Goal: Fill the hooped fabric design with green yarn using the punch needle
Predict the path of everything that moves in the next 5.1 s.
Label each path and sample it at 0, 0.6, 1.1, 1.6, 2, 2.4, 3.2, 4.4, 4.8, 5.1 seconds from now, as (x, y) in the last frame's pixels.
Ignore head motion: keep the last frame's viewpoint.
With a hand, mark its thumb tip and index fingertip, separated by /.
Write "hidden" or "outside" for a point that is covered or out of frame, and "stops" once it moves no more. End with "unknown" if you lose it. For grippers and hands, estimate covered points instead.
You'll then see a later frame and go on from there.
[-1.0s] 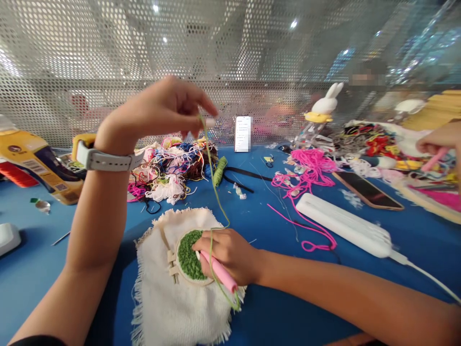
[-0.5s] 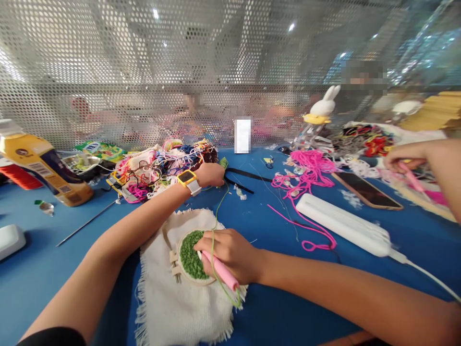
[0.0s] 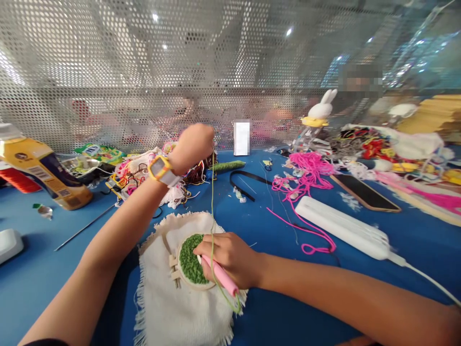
pink punch needle: (219, 274) (224, 232) (220, 246) (222, 242) (220, 250) (225, 241) (229, 250) (250, 259) (244, 278) (230, 270)
left hand: (209, 141)/(207, 147) (183, 198)/(198, 189) (230, 225)/(235, 231) (273, 135)/(279, 145) (237, 191)/(241, 191) (149, 253)/(165, 230) (194, 239)/(184, 251) (190, 238)/(178, 252) (189, 238)/(184, 247) (189, 241)/(186, 250)
right hand: (202, 260)/(198, 260) (204, 245)/(194, 237) (204, 251)/(193, 247) (203, 248)/(195, 251) (201, 253)/(195, 253) (204, 248)/(206, 249) (207, 246)/(214, 253) (220, 254)/(216, 252) (215, 256)/(211, 266) (202, 255)/(200, 255)

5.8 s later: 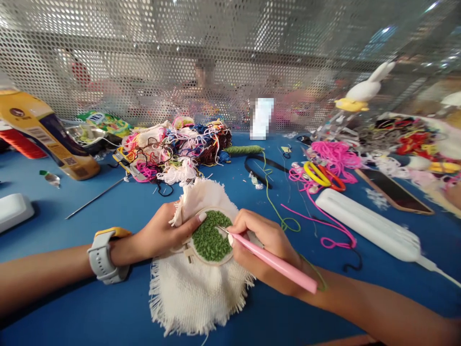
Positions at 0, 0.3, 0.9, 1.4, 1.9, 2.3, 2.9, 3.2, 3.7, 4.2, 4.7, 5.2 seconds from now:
pink punch needle: (271, 259) (273, 261) (249, 258) (278, 259) (247, 256) (284, 260) (286, 259) (277, 242) (280, 238) (258, 241) (274, 238) (280, 232)
left hand: (203, 219)/(198, 225) (203, 220)/(197, 226) (201, 222)/(197, 229) (201, 220)/(194, 230) (201, 224)/(197, 231) (201, 225)/(195, 234) (200, 224)/(197, 232) (202, 222)/(200, 228) (201, 222)/(201, 227) (202, 224)/(199, 232) (203, 223)/(201, 228) (202, 225)/(202, 229)
right hand: (235, 236)/(236, 243) (237, 237)/(238, 246) (220, 236)/(219, 237) (239, 234)/(245, 245) (220, 236)/(227, 245) (243, 235)/(253, 251) (240, 234)/(254, 250) (230, 234)/(230, 239) (235, 229)/(242, 240) (224, 235)/(219, 233) (234, 226)/(243, 239) (237, 223)/(248, 239)

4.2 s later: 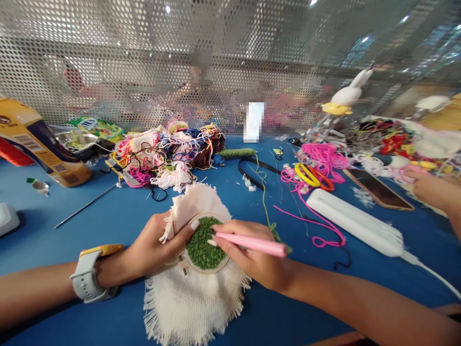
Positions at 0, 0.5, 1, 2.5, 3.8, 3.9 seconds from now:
pink punch needle: (251, 243) (266, 240) (272, 234) (264, 254) (248, 264) (249, 264)
right hand: (218, 239)/(213, 237) (227, 230)/(236, 243) (231, 227)/(241, 242) (227, 242)/(235, 247) (222, 245)/(220, 252) (222, 245)/(221, 252)

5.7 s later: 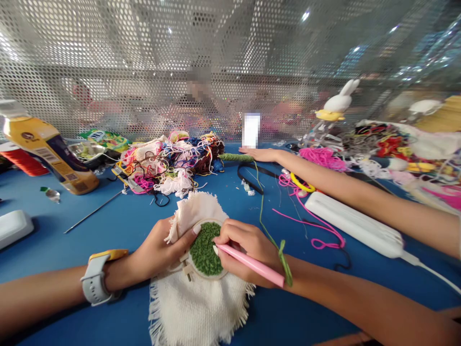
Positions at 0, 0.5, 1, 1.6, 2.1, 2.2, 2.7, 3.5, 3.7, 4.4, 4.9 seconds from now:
pink punch needle: (249, 263) (249, 263) (248, 263) (247, 263) (247, 263) (247, 264) (247, 263) (247, 263) (247, 263) (247, 263) (256, 253)
left hand: (198, 231)/(192, 242) (198, 231)/(192, 242) (198, 231)/(191, 244) (198, 231)/(193, 242) (198, 231)/(196, 241) (198, 231)/(196, 241) (198, 231)/(196, 241) (199, 231)/(194, 242) (199, 230)/(195, 242) (198, 231)/(197, 242) (202, 240)/(209, 236)

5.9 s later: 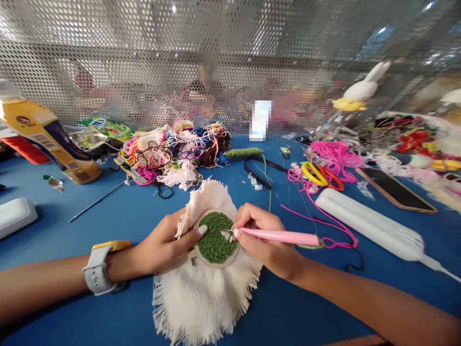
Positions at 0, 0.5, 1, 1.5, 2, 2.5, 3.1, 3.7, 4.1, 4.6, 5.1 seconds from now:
pink punch needle: (274, 235) (276, 250) (271, 252) (261, 260) (270, 263) (260, 266) (274, 241) (276, 241) (262, 249) (281, 246) (254, 263)
left hand: (205, 230)/(213, 228) (205, 232)/(213, 229) (204, 231)/(211, 227) (203, 231)/(205, 238) (194, 241)/(195, 250) (196, 243)/(205, 245) (201, 230)/(200, 239) (202, 227)/(201, 235) (198, 236)/(191, 246) (199, 231)/(196, 241) (197, 235)/(195, 245)
right hand: (238, 233)/(243, 235) (237, 235)/(244, 243) (233, 236)/(237, 244) (222, 242)/(216, 242) (223, 244)/(213, 248) (220, 242)/(209, 246) (233, 230)/(236, 232) (235, 231)/(239, 235) (225, 233)/(228, 241) (238, 227)/(243, 238) (220, 237)/(221, 241)

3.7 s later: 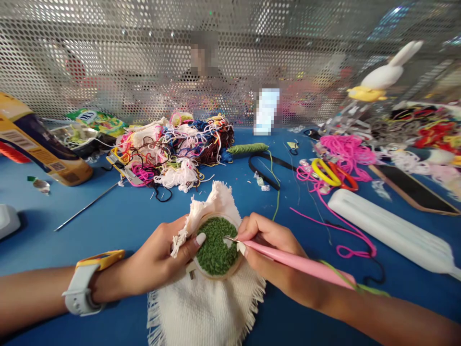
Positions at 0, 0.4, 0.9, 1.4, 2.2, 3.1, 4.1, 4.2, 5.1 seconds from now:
pink punch needle: (294, 261) (276, 270) (302, 271) (267, 286) (292, 270) (306, 290) (270, 282) (288, 271) (279, 242)
embroidery hoop with white fabric: (218, 247) (216, 250) (217, 248) (216, 252) (217, 248) (217, 251) (214, 249) (215, 248) (214, 238)
left hand: (204, 241)/(203, 249) (200, 251)/(193, 263) (201, 245)/(198, 255) (199, 250)/(196, 261) (200, 244)/(195, 256) (198, 252)/(197, 260) (199, 248)/(194, 259) (199, 246)/(194, 258) (197, 236)/(193, 244)
right hand: (243, 246)/(248, 250) (231, 248)/(235, 257) (247, 243)/(254, 255) (225, 252)/(227, 257) (238, 243)/(247, 256) (244, 251)/(248, 266) (229, 250)/(231, 255) (234, 246)/(239, 255) (238, 235)/(234, 231)

